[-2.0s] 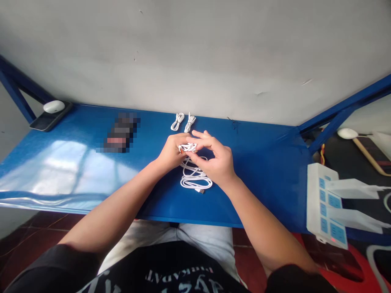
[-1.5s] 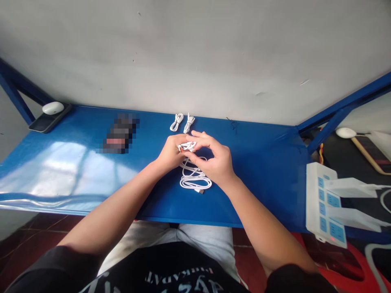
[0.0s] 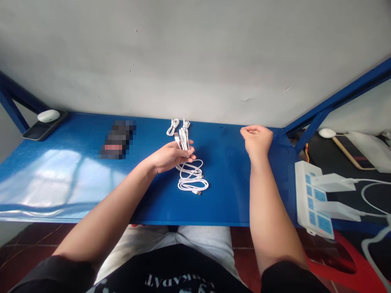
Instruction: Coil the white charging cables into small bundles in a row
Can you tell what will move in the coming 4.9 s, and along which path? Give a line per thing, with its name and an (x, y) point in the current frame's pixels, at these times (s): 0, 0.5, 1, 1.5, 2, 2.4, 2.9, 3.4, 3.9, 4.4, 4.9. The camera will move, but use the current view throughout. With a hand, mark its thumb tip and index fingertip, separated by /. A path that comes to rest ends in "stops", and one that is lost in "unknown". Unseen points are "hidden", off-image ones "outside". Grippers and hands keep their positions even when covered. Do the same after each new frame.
white charging cable: (183, 142) (185, 142) (184, 141) (189, 136) (189, 136) (195, 154) (194, 149) (193, 142) (194, 143) (190, 144) (194, 144)
thin black twist tie: (233, 127) (216, 122) (192, 145) (193, 143) (192, 142) (193, 161) (191, 155) (194, 146) (197, 150) (193, 146) (198, 148)
left hand: (193, 153)/(194, 143) (195, 153)/(196, 143) (196, 155)/(195, 149) (187, 138)/(195, 138) (187, 138)/(194, 141) (189, 154)/(195, 162) (192, 148)/(198, 153) (197, 145)/(198, 146) (199, 152)/(201, 146) (195, 146)/(196, 147) (200, 153)/(203, 146)
right hand: (242, 131)/(243, 130) (229, 126)/(238, 122) (196, 147)/(198, 145) (200, 144)/(202, 142) (199, 144)/(198, 141) (195, 166)/(187, 135) (196, 157)/(197, 130) (199, 148)/(201, 125) (200, 148)/(195, 138) (197, 147)/(193, 146) (200, 143)/(202, 142)

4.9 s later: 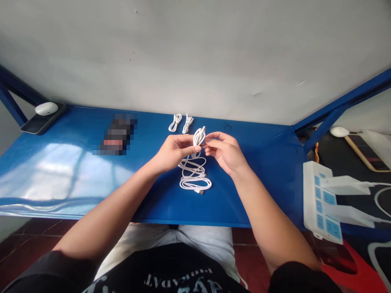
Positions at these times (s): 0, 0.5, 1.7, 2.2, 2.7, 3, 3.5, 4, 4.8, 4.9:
white charging cable: (198, 141) (192, 140) (207, 130) (201, 125) stops
white charging cable: (193, 167) (193, 167) (193, 167) (195, 162) (195, 153) (196, 149) (200, 150) (200, 151) (207, 157) (209, 158)
thin black twist tie: (202, 146) (196, 141) (207, 130) hidden hidden hidden hidden hidden hidden hidden
left hand: (204, 151)/(207, 143) (196, 140)/(197, 138) (195, 151)/(184, 154) (192, 160)/(193, 161) (195, 153)/(192, 153) (197, 150)/(194, 144) (199, 148)/(200, 148) (187, 143)/(184, 136) (152, 137)/(149, 131) (148, 134)/(144, 129)
right hand: (204, 140)/(206, 139) (198, 142)/(198, 141) (211, 129)/(208, 133) (202, 170)/(203, 153) (198, 150)/(200, 143) (195, 150)/(198, 148) (201, 152)/(200, 147) (209, 152)/(211, 155) (262, 156)/(262, 151) (272, 151)/(274, 146)

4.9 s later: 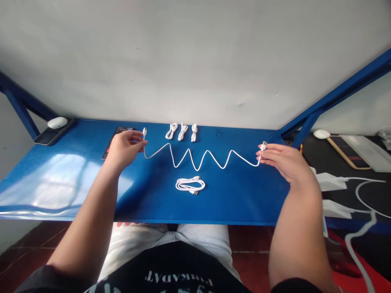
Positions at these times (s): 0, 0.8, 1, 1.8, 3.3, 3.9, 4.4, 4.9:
white charging cable: (200, 160) (197, 161) (197, 161) (192, 156) (192, 151) (192, 152) stops
left hand: (147, 142)/(144, 137) (105, 142)/(100, 138) (133, 150)/(128, 149) (186, 155)/(185, 146) (195, 157)/(190, 150) (197, 160)/(196, 148) (193, 155)/(193, 146) (190, 156)/(193, 148)
right hand: (257, 153)/(259, 148) (299, 159)/(309, 154) (268, 165)/(273, 160) (198, 157)/(198, 152) (191, 151)/(190, 151) (191, 154)/(190, 153) (191, 155)/(192, 151) (190, 157)/(195, 153)

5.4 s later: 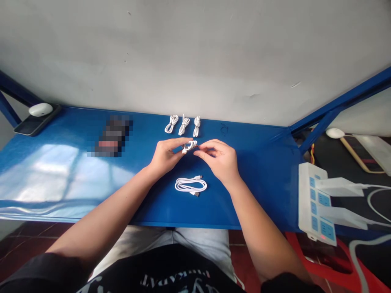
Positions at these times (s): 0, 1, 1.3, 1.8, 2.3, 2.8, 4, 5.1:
white charging cable: (190, 146) (185, 139) (188, 147) (193, 152) (192, 152) (192, 152) (193, 145) (190, 145)
thin black twist tie: (224, 129) (224, 129) (222, 133) (198, 147) (193, 152) (198, 154) hidden hidden
left hand: (191, 150)/(194, 142) (194, 146)/(190, 138) (197, 151)/(194, 146) (199, 155)/(198, 151) (199, 157)/(197, 147) (198, 155)/(196, 149) (198, 146)/(202, 146) (192, 144)/(196, 145)
right hand: (195, 152)/(198, 149) (230, 135)/(230, 135) (222, 134)/(220, 136) (200, 144)/(198, 149) (195, 153)/(195, 156) (198, 153)/(199, 158) (195, 151)/(195, 156) (193, 148)/(194, 149)

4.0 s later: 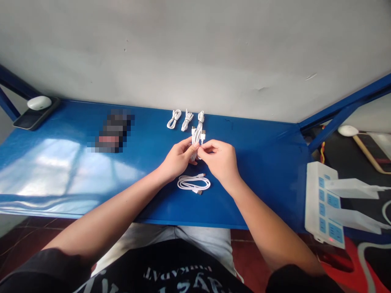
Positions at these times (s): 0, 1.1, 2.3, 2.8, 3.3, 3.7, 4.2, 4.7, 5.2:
left hand: (203, 143)/(206, 143) (196, 140)/(200, 142) (200, 143)/(197, 147) (200, 140)/(203, 140) (196, 139)/(205, 130) (194, 139)/(204, 135) (202, 142)/(205, 145) (203, 157)/(202, 151) (201, 150)/(201, 143)
right hand: (199, 148)/(199, 153) (197, 145)/(198, 146) (194, 146)/(204, 141) (193, 146)/(190, 150) (194, 145)/(194, 143) (197, 145)/(195, 147) (202, 143)/(200, 150) (199, 147)/(198, 154) (204, 146)/(201, 153)

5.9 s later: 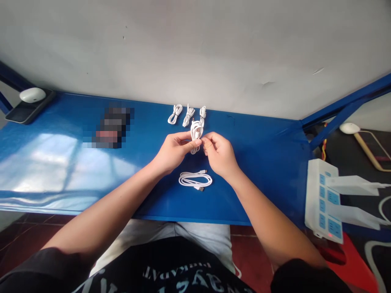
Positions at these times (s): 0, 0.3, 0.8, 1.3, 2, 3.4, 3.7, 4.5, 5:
white charging cable: (196, 136) (197, 138) (197, 141) (207, 153) (200, 146) (217, 128) (210, 120) stops
white charging cable: (195, 180) (195, 180) (195, 180) (195, 180) (195, 180) (195, 180) (197, 170) (198, 152) (201, 145)
thin black twist tie: (200, 140) (201, 143) (200, 142) (200, 143) (201, 145) (217, 128) (210, 121) hidden hidden
left hand: (205, 143)/(204, 139) (205, 144)/(205, 140) (202, 141)/(203, 139) (206, 151)/(209, 148) (203, 144)/(204, 145) (199, 194)/(204, 164) (200, 179)/(203, 164) (201, 160)/(199, 144) (204, 146)/(201, 138)
right hand: (201, 137)/(203, 147) (200, 138)/(202, 147) (204, 141)/(201, 147) (205, 149)/(206, 152) (204, 145)/(201, 147) (219, 125)/(218, 132) (212, 118)/(212, 125) (199, 156)/(201, 157) (202, 143)/(202, 139)

